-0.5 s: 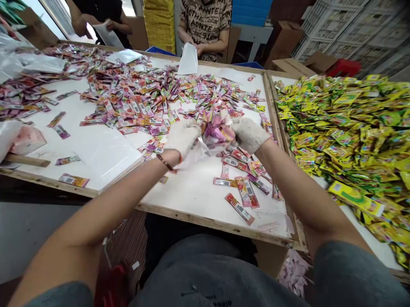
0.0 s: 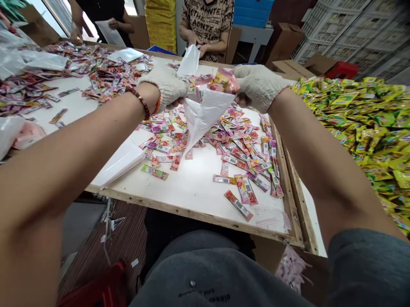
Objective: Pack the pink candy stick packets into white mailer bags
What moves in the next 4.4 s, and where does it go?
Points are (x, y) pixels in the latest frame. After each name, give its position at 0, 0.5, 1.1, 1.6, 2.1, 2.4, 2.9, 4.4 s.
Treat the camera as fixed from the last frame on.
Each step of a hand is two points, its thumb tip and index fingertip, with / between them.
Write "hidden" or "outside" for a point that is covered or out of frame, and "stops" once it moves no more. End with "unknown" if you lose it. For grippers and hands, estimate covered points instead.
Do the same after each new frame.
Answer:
white bubble mailer bag: (204, 115) (211, 166) (187, 165) (186, 160) (183, 185) (186, 193) (185, 190) (93, 89)
bunch of pink candy packets: (218, 83) (207, 165) hidden hidden hidden hidden hidden hidden
adhesive backing strip: hidden hidden hidden hidden (293, 178) (295, 191) stops
right hand: (228, 85)/(221, 88) (219, 172)/(212, 158) (194, 190)/(190, 192) (193, 193)/(190, 196) (305, 180)/(304, 174) (247, 193)/(246, 177) (212, 209)/(210, 214) (240, 166)/(253, 155)

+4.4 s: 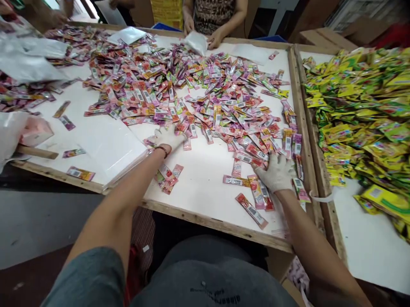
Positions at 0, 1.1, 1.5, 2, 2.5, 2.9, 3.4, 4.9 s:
bunch of pink candy packets: hidden (224, 164) (214, 166) (210, 173) (246, 146) (211, 165) (225, 149) (294, 127)
small handful of pink candy packets: hidden hidden hidden hidden (185, 145) (200, 179) (209, 140) (214, 132)
right hand: (254, 163)/(271, 151) (230, 161)/(228, 160) (220, 171)/(220, 167) (215, 182)/(215, 176) (234, 150)/(231, 143) (215, 168)/(216, 168) (229, 158)/(229, 151) (275, 132)/(280, 128)

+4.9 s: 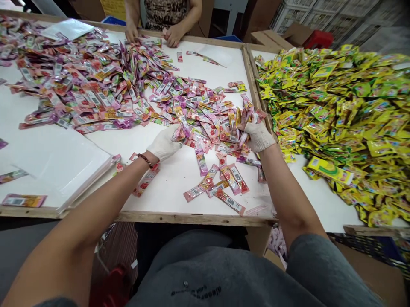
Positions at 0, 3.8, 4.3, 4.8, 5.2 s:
white bubble mailer bag: hidden (51, 177) (59, 169) (105, 169) (143, 168)
bunch of pink candy packets: (249, 119) (187, 161) (181, 170) (178, 167) (183, 176)
left hand: (181, 142)/(182, 136) (170, 156)/(171, 151) (90, 191)/(87, 181) unknown
right hand: (234, 125)/(239, 122) (175, 167)/(179, 158) (173, 176)/(175, 171) (176, 180)/(178, 160) (188, 185)/(183, 174)

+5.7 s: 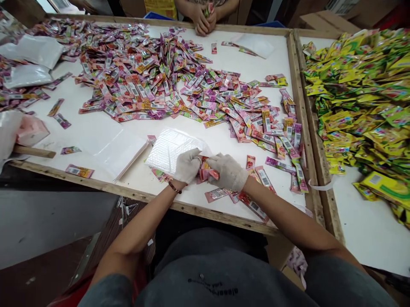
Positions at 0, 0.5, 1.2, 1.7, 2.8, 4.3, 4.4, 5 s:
white bubble mailer bag: (174, 152) (171, 150) (176, 152) (174, 151) (198, 106) (204, 143) (204, 141) (198, 139)
bunch of pink candy packets: (206, 170) (208, 166) (207, 161) (212, 166) (217, 81) hidden hidden hidden
left hand: (198, 158)/(201, 163) (200, 160)/(201, 165) (200, 158)/(201, 161) (209, 162)/(209, 169) (181, 75)/(176, 82) (209, 140)/(215, 137) (213, 143)/(216, 140) (215, 157)/(222, 156)
right hand: (211, 178)/(207, 170) (208, 174)/(207, 165) (208, 161)/(210, 161) (213, 163)/(209, 165) (234, 72)/(244, 74) unknown

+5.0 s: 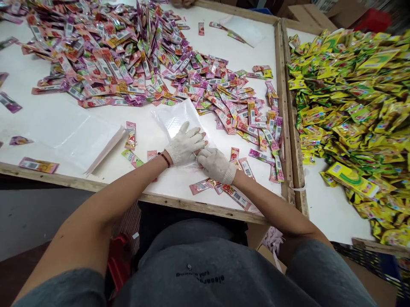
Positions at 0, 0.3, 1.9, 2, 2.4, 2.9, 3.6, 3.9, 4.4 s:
white bubble mailer bag: (182, 130) (184, 134) outside stops
handful of pink candy packets: hidden hidden hidden hidden hidden hidden hidden (182, 109) (163, 106)
right hand: (202, 163)/(198, 165) (220, 171)/(215, 173) (228, 107)/(235, 101) (215, 119)/(222, 107) (227, 144)/(225, 134) (195, 123)/(194, 122) (199, 113)/(198, 112) (208, 104)/(209, 102) (206, 115)/(201, 105)

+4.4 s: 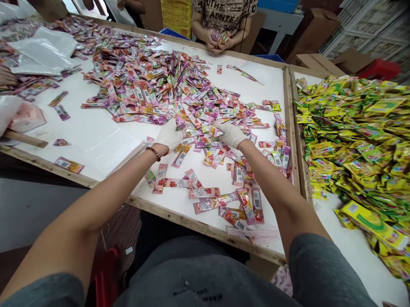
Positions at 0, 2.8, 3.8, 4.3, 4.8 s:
handful of pink candy packets: (181, 126) (207, 130) (184, 181) (195, 177) (200, 160)
handful of pink candy packets: (217, 130) (227, 153) (238, 149) (230, 149) (205, 137)
left hand: (184, 132)/(181, 128) (200, 139)/(203, 129) (181, 188)/(184, 179) (187, 176)/(196, 172) (200, 165)/(197, 161)
right hand: (218, 137)/(214, 127) (230, 158)/(222, 148) (238, 156)/(239, 149) (231, 154)/(227, 146) (207, 144)/(204, 134)

